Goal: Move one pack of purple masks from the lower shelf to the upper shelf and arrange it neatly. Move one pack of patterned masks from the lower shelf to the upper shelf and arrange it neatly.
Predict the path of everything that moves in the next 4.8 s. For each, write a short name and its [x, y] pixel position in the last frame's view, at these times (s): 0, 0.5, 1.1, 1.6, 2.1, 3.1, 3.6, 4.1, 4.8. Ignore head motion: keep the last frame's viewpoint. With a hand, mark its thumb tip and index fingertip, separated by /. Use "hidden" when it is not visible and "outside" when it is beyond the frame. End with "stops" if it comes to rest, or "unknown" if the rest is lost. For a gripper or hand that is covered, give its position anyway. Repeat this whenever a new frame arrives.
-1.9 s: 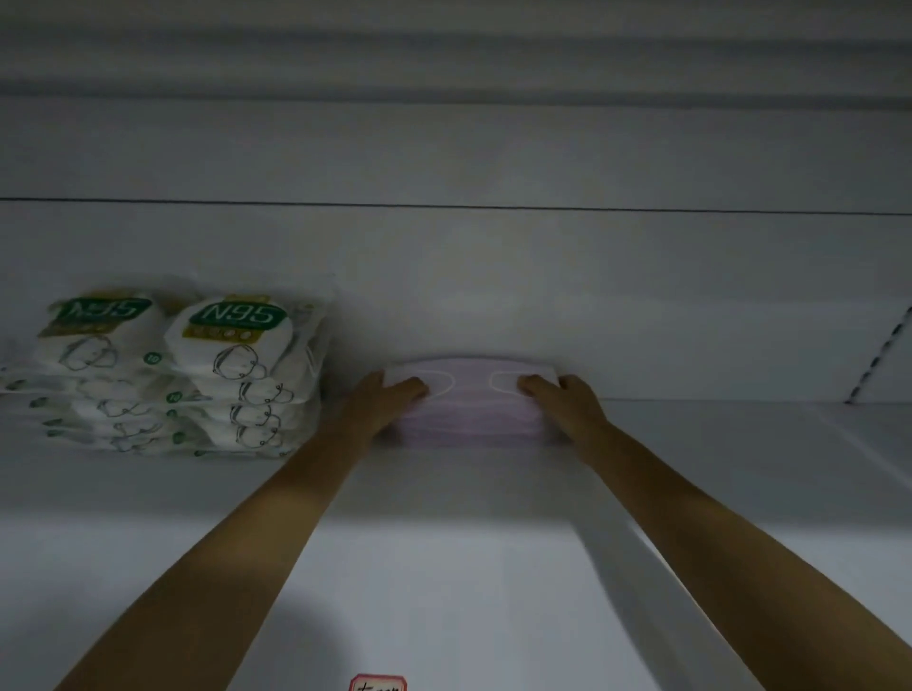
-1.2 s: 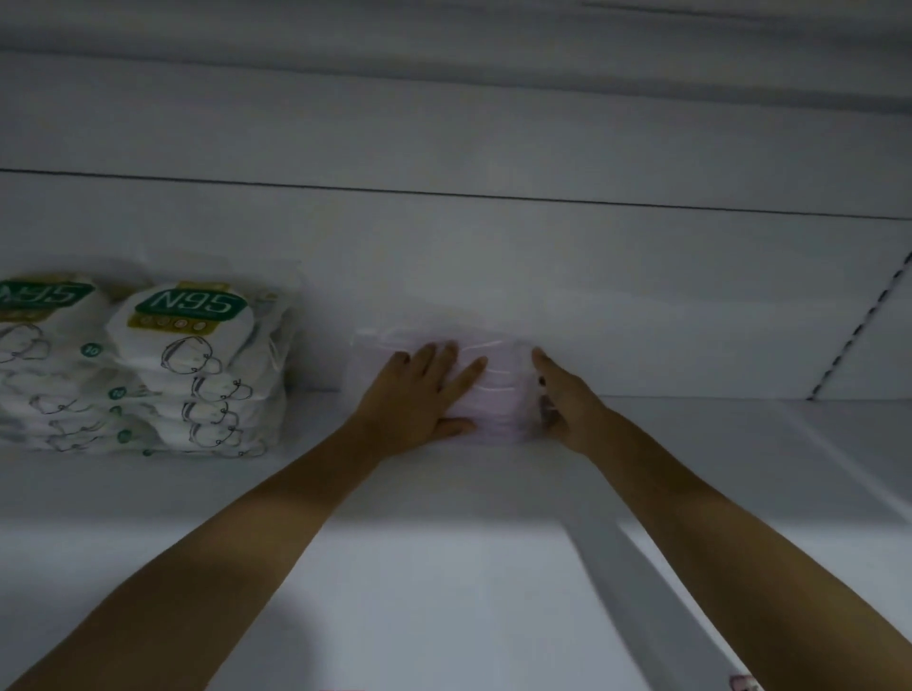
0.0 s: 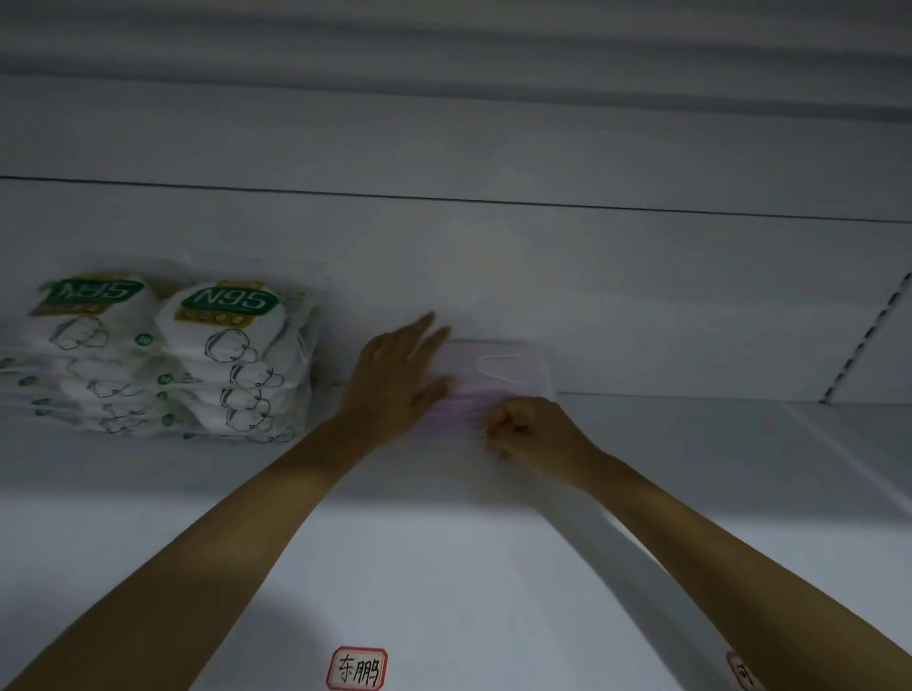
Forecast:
left hand: [452, 374]/[441, 332] [349, 370]/[375, 380] [389, 380]/[366, 349] outside outside outside outside outside outside
right hand: [493, 438]/[486, 438] [457, 446]/[461, 446] [498, 494]/[499, 472] outside outside outside outside outside outside

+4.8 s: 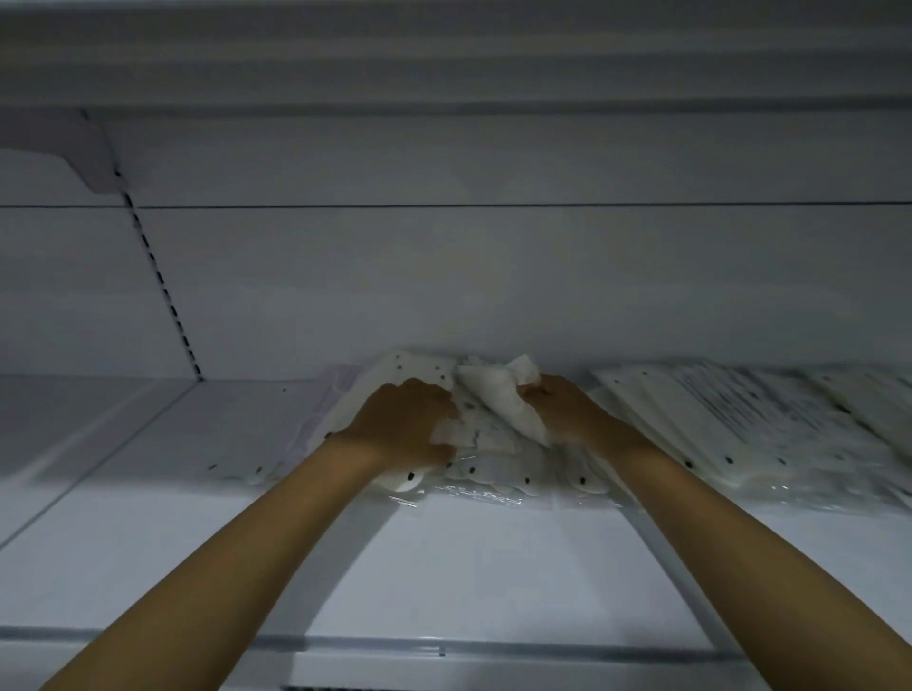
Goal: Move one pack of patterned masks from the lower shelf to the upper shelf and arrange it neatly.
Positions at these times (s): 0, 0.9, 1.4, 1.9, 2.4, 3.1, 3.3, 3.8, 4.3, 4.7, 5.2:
pack of blue-patterned white masks: [496, 403] [478, 407] [479, 401] [476, 384] [544, 448] [559, 462] [562, 474] [556, 464] [554, 465] [308, 575] hidden
left hand: [456, 444]/[463, 408] [424, 423]/[434, 427] [437, 416]/[461, 386] [460, 327]/[489, 361] [561, 466]/[522, 409] [573, 458]/[525, 403] [580, 482]/[551, 434] [571, 484]/[541, 449] [554, 483]/[536, 464] [292, 575]/[336, 530] unknown
right hand: [521, 382]/[520, 384] [505, 388]/[520, 387] [493, 411]/[509, 395] [493, 445]/[488, 388] [532, 434]/[548, 419] [563, 435]/[568, 413] [556, 456]/[559, 436] [561, 475]/[544, 452] [546, 484]/[548, 463] [358, 650]/[377, 590] unknown

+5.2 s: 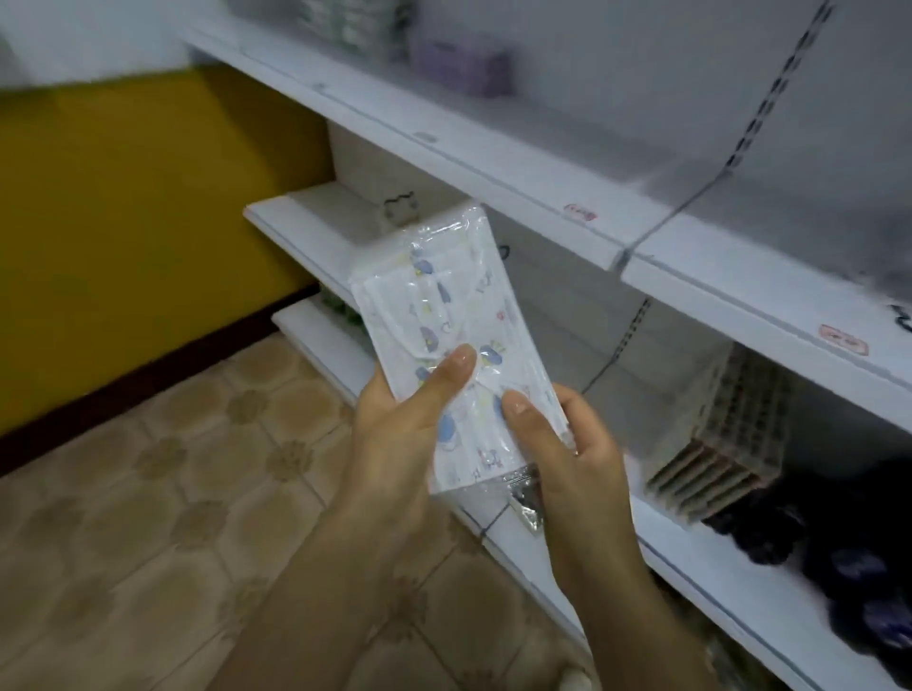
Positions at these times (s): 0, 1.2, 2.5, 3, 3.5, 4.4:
pack of blue-patterned white masks: [456, 349] [425, 68] [439, 55] [493, 59] [514, 74] [527, 78]
left hand: [479, 363]/[467, 327] [427, 119]/[418, 94] [473, 100]/[477, 103] [494, 87]/[499, 78] [495, 107]/[506, 92] [517, 121]/[530, 88]
right hand: [497, 392]/[506, 389] [459, 83]/[458, 76] [465, 119]/[478, 101] [535, 128]/[532, 122] [543, 142]/[545, 111] [547, 138]/[610, 121]

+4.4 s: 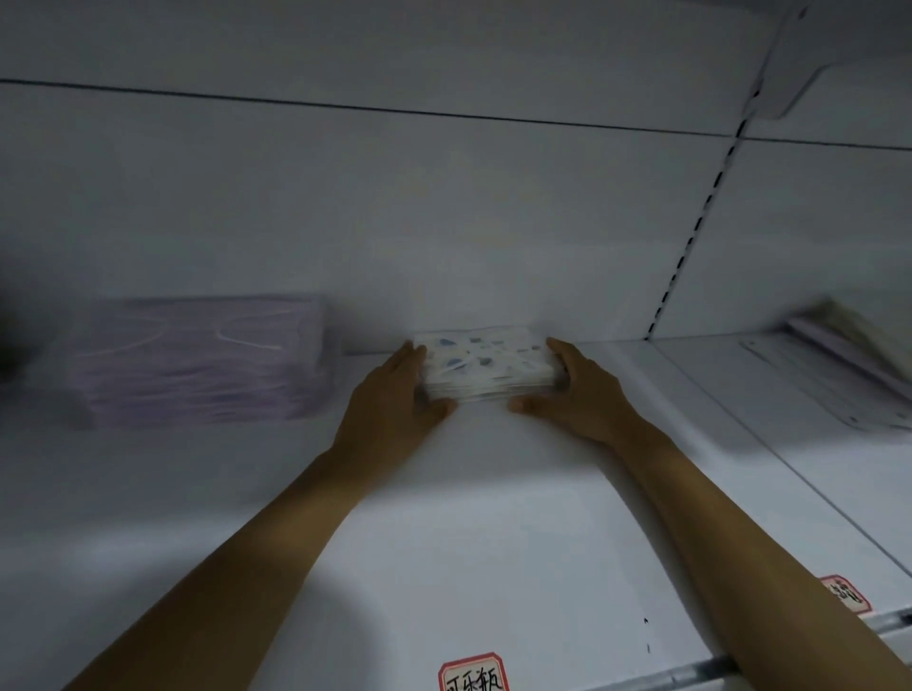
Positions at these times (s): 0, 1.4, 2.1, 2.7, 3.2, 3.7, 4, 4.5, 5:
pack of blue-patterned white masks: [487, 362] [542, 387] hidden hidden hidden hidden hidden hidden hidden
left hand: [451, 400]/[419, 338] [804, 489]/[796, 414] outside outside outside outside outside outside outside
right hand: [509, 401]/[547, 336] [881, 514]/[861, 420] outside outside outside outside outside outside outside

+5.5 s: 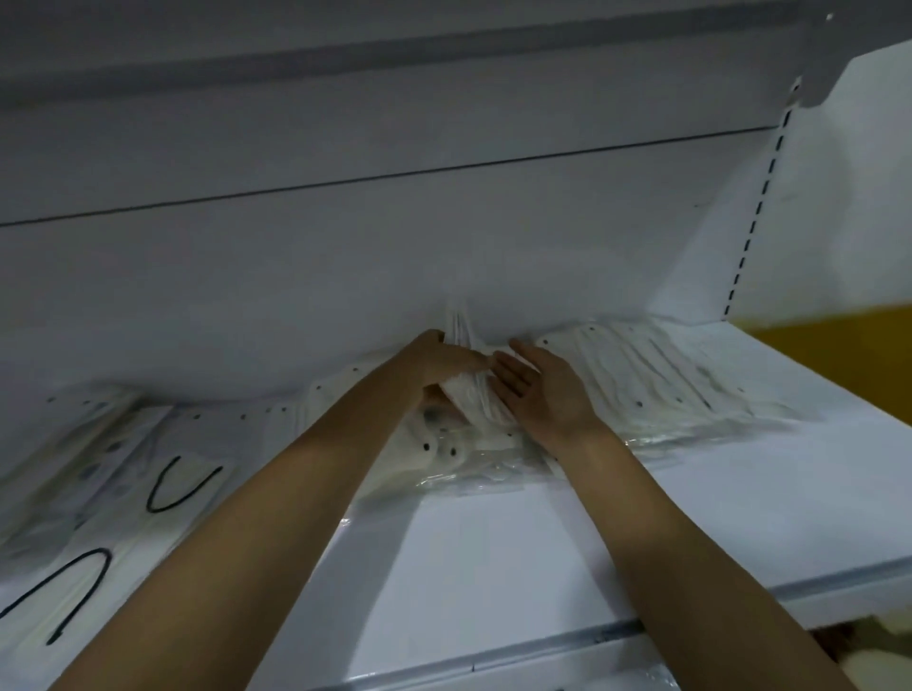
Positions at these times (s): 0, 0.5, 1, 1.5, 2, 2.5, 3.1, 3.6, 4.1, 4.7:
pack of blue-patterned white masks: [473, 373] [459, 352] [431, 372] [378, 348] [398, 359] [457, 424] [327, 485] [202, 524] [113, 522] outside
white mask with black ear loops: [121, 544] [121, 544] [121, 544] [121, 544] [121, 544] [121, 544] [111, 543] [198, 448] [1, 506] hidden
left hand: [512, 358]/[463, 350] [444, 372]/[432, 325] [434, 379]/[422, 351] [367, 356]/[371, 358] [410, 388]/[405, 357] [472, 404]/[434, 383] [209, 556]/[213, 492] [224, 491]/[230, 481] [58, 580]/[101, 530] outside
right hand: [518, 347]/[502, 343] [524, 316]/[545, 305] [502, 333]/[469, 332] [424, 425]/[471, 364] [430, 356]/[454, 328] [453, 392]/[465, 363] [307, 497]/[312, 468] [152, 553]/[187, 507] [43, 590]/[94, 530] outside

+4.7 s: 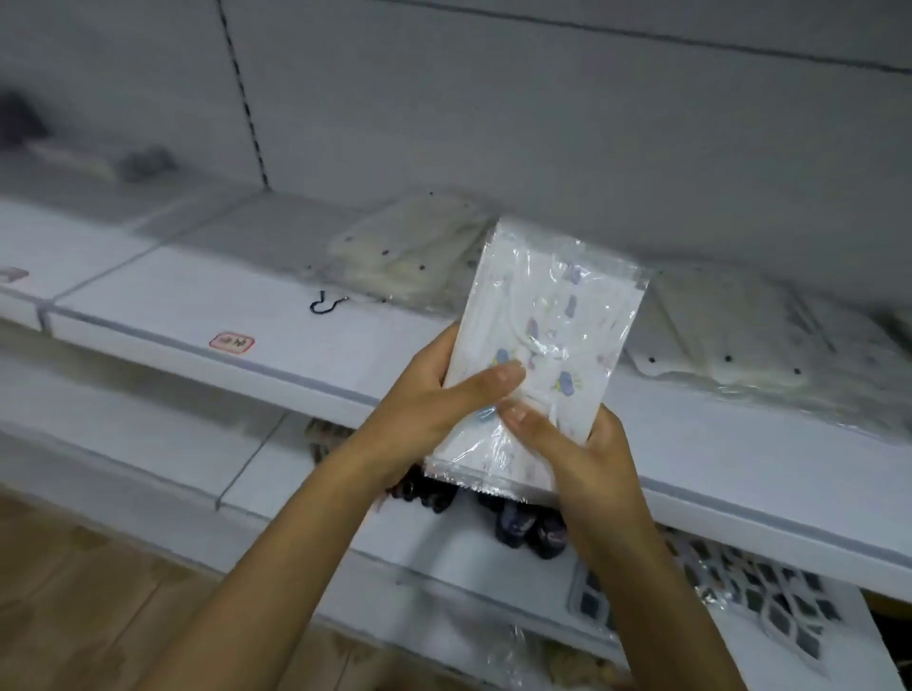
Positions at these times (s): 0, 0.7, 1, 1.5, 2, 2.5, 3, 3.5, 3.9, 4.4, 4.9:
pack of blue-patterned white masks: [539, 359] outside outside outside outside outside outside [30, 139] [49, 139] [57, 142] [32, 135]
left hand: [529, 371]/[521, 337] outside/[42, 644] outside outside outside outside outside [29, 167]/[42, 131] [62, 177]/[45, 124] [55, 159]/[57, 130] [8, 141]/[24, 111]
right hand: [505, 408]/[509, 367] [116, 685]/[139, 613] outside outside outside outside [9, 133]/[52, 139] [77, 140]/[134, 148] [61, 168]/[131, 149] [101, 158]/[142, 148] [110, 151]/[155, 154]

